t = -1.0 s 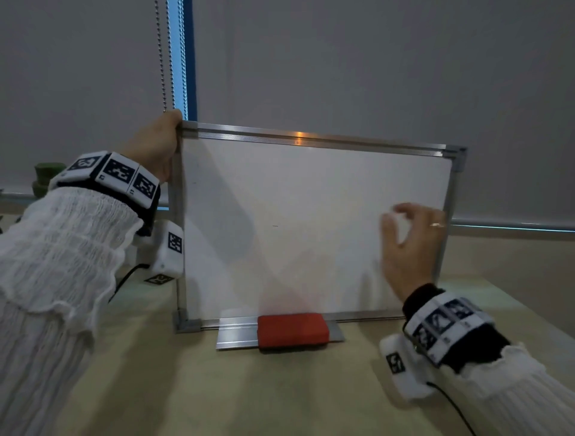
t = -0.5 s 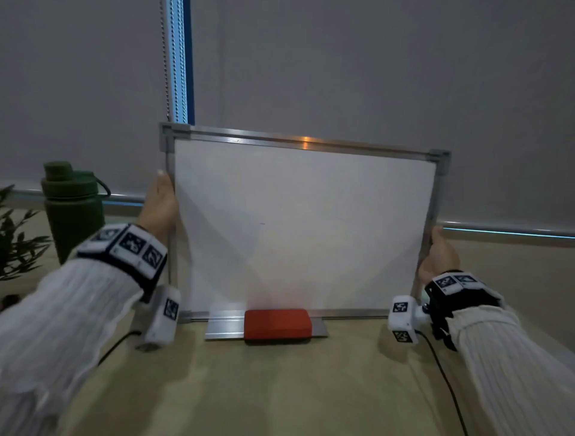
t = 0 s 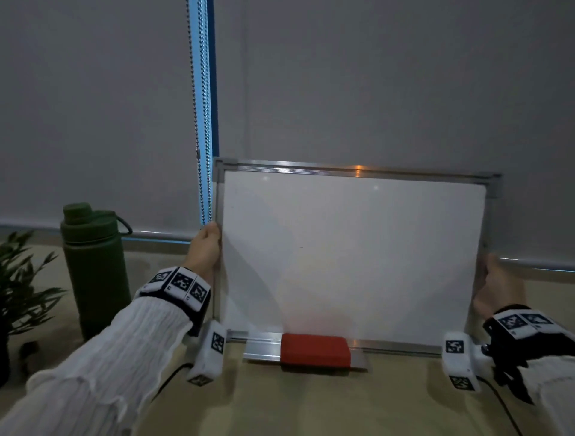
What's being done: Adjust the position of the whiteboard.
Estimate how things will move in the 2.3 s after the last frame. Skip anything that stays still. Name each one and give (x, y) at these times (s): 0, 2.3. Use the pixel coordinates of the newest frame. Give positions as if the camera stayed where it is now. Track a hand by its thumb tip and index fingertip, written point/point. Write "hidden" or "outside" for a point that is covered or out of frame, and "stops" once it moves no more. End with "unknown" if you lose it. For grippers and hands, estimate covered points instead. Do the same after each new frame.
aluminum-framed whiteboard: (349, 258) (341, 236)
left hand: (211, 223)/(229, 232) (272, 281)/(266, 275)
right hand: (488, 253)/(483, 265) (416, 290)/(424, 296)

